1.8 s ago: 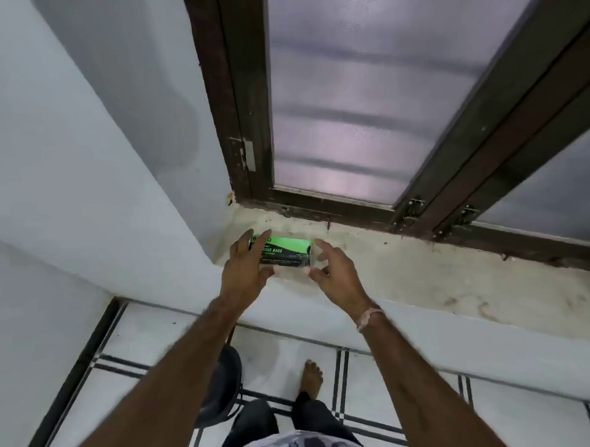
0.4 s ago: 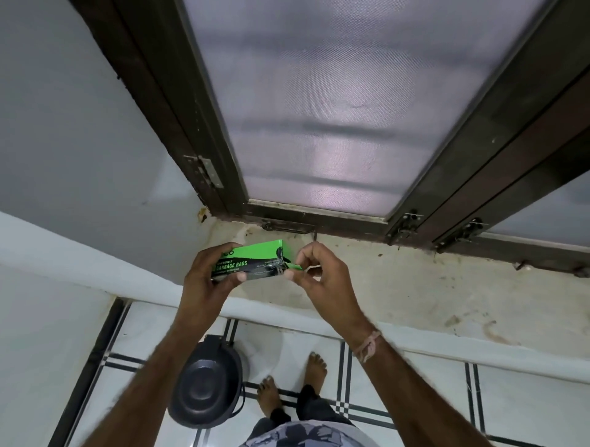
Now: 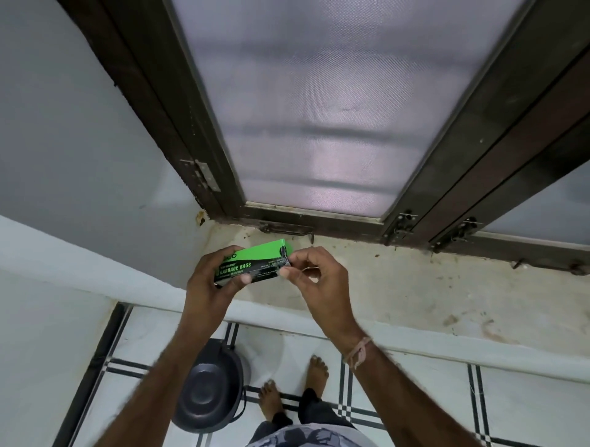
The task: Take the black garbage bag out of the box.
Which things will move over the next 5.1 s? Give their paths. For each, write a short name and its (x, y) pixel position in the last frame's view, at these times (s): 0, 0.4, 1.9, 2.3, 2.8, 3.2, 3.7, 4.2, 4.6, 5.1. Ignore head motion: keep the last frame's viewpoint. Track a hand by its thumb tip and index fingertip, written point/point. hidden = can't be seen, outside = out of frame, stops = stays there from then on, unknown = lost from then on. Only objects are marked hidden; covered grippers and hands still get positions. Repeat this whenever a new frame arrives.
green and black garbage bag box: (253, 262) (254, 259) (246, 265) (234, 272) stops
roll of black garbage bags: hidden hidden (300, 265) (263, 278) (247, 338) (234, 344) (222, 358) (215, 354) (209, 354) (214, 353)
left hand: (246, 276)/(238, 250) (248, 273)/(241, 244) (222, 282)/(234, 243) (252, 266)/(265, 265) (230, 297)/(256, 301) (214, 302)/(248, 305) (212, 309)/(248, 318) (201, 311)/(234, 310) (208, 311)/(234, 311) (203, 314)/(237, 314)
right hand: (282, 269)/(289, 263) (287, 275)/(294, 239) (323, 274)/(320, 268) (287, 292)/(284, 288) (250, 303)/(246, 316) (257, 306)/(256, 306) (253, 296)/(235, 305) (250, 307)/(245, 314) (232, 313)/(237, 325) (226, 321)/(231, 319)

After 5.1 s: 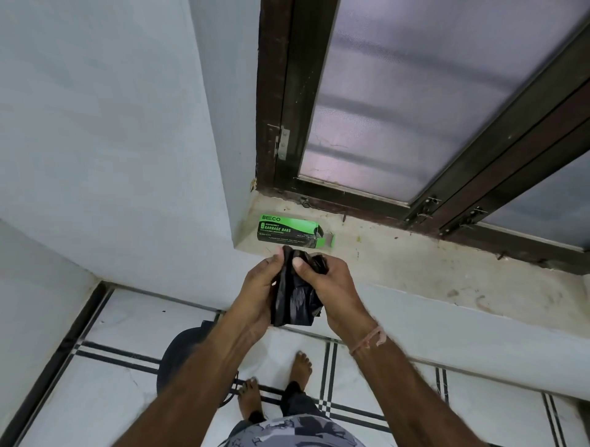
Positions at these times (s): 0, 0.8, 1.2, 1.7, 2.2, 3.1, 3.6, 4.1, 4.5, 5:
roll of black garbage bags: (281, 287) (277, 292) (272, 292) (271, 293) (275, 296) (276, 292) (277, 292) (276, 300) (282, 300) (277, 293)
left hand: (284, 247)/(298, 259) (277, 254)/(295, 262) (276, 257)/(290, 262) (274, 254)/(291, 262) (281, 259)/(292, 261) (281, 256)/(291, 266) (274, 253)/(297, 262) (285, 262)/(292, 268) (284, 264)/(290, 272) (270, 257)/(275, 263)
right hand: (295, 259)/(294, 262) (300, 257)/(297, 265) (314, 257)/(309, 263) (303, 259)/(300, 265) (294, 258)/(293, 263) (302, 261)/(300, 267) (309, 252)/(297, 263) (299, 265)/(299, 271) (302, 264)/(301, 268) (326, 251)/(321, 258)

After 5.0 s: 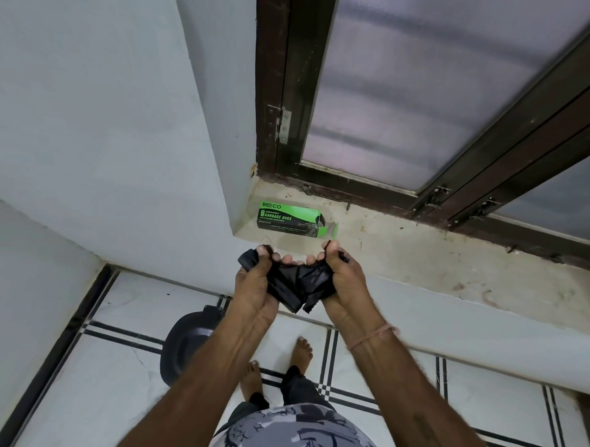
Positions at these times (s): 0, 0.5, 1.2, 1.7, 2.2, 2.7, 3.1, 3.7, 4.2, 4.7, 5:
green and black garbage bag box: (289, 218) (289, 218) (289, 218) (296, 221) (297, 213) (305, 224) (312, 226) (313, 228) (314, 230) stops
roll of black garbage bags: (275, 283) (258, 277) (302, 246) (350, 227) (350, 226) (346, 228) (342, 219) hidden hidden hidden hidden
single black garbage bag: (316, 281) (348, 295) (339, 298) (376, 269) (384, 261) (371, 267) (370, 267) (373, 275) (384, 269) (383, 266) (378, 266)
left hand: (268, 246)/(273, 253) (256, 239)/(262, 247) (291, 233)/(290, 231) (300, 237)/(297, 207) (305, 227)/(299, 201) (313, 239)/(308, 212) (320, 241)/(314, 213) (318, 243)/(314, 215) (317, 244)/(313, 216) (323, 245)/(323, 218) (322, 245)/(323, 216)
right hand: (327, 241)/(321, 248) (337, 246)/(334, 258) (321, 253)/(316, 251) (370, 230)/(367, 230) (369, 226)/(367, 222) (367, 227)/(356, 224) (357, 219)/(350, 220) (353, 232)/(361, 219) (352, 242)/(353, 225) (348, 236)/(348, 238) (347, 234)/(345, 236)

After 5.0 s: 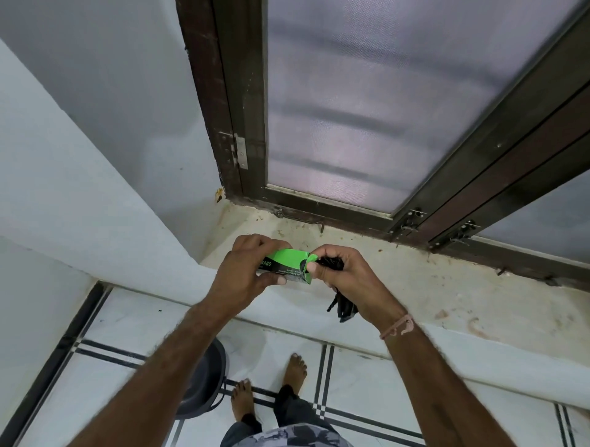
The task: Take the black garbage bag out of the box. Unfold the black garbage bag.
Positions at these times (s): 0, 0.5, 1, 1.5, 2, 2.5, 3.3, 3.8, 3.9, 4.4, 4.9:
green and black garbage bag box: (280, 263) (277, 252) (272, 250) (259, 245) stops
single black garbage bag: (343, 301) (325, 295) (317, 300) (287, 304) (284, 305) (188, 349) outside outside outside outside outside
left hand: (285, 277)/(287, 245) (277, 266)/(279, 237) (274, 273)/(265, 237) (269, 281)/(264, 269) (276, 280)/(276, 282) (165, 321)/(181, 321) outside outside outside outside outside
right hand: (310, 265)/(309, 267) (306, 260)/(305, 251) (309, 258)/(299, 262) (290, 262)/(278, 262) (292, 263)/(276, 265) (186, 320)/(183, 328) outside outside outside outside outside

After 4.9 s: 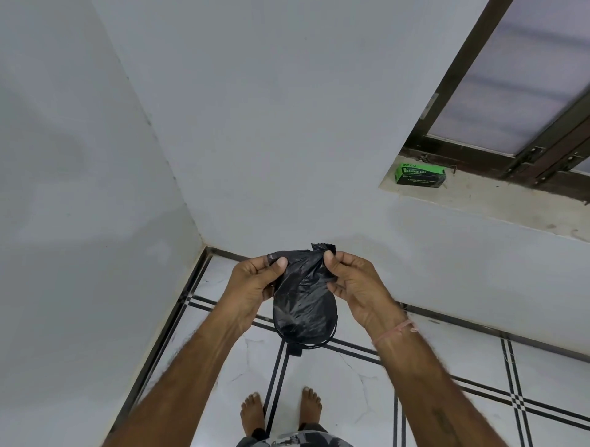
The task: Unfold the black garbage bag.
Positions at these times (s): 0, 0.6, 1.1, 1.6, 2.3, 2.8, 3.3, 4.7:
single black garbage bag: (302, 288) (295, 266) (300, 263) (318, 275) (324, 288) (314, 263) (310, 255) (302, 287)
left hand: (285, 262)/(291, 261) (292, 250)/(300, 259) (257, 243)/(274, 246) (271, 262)/(293, 275) (325, 262)/(325, 275) (309, 251)/(315, 260) (283, 244)/(298, 255) (266, 271)/(272, 286)
right hand: (320, 254)/(325, 258) (301, 253)/(301, 259) (341, 249)/(330, 252) (358, 236)/(346, 242) (338, 233)/(334, 238) (315, 253)/(313, 260) (331, 249)/(326, 255) (334, 269)/(334, 293)

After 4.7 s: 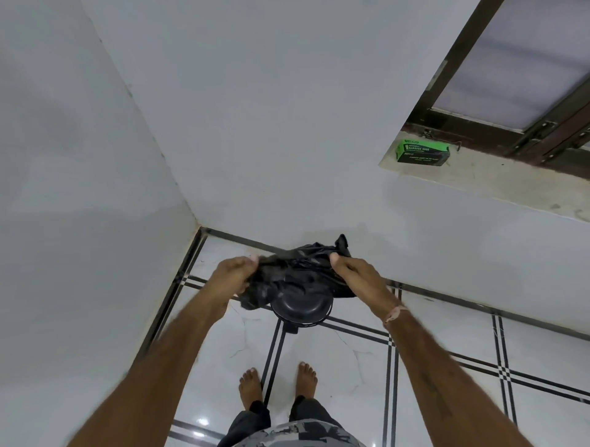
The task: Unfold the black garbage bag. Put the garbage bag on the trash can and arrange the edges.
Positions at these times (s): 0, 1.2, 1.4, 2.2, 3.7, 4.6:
single black garbage bag: (297, 272) (301, 253) (313, 165) (287, 273) (301, 283) (308, 287)
left hand: (259, 256)/(265, 271) (257, 213)/(277, 221) (263, 152)/(283, 157) (221, 242)/(259, 252) (273, 263)/(285, 268) (297, 284)/(293, 284)
right hand: (330, 253)/(329, 279) (353, 211)/(319, 231) (336, 172)/(330, 174) (333, 246)/(311, 264) (330, 273)/(315, 278) (330, 270)/(323, 271)

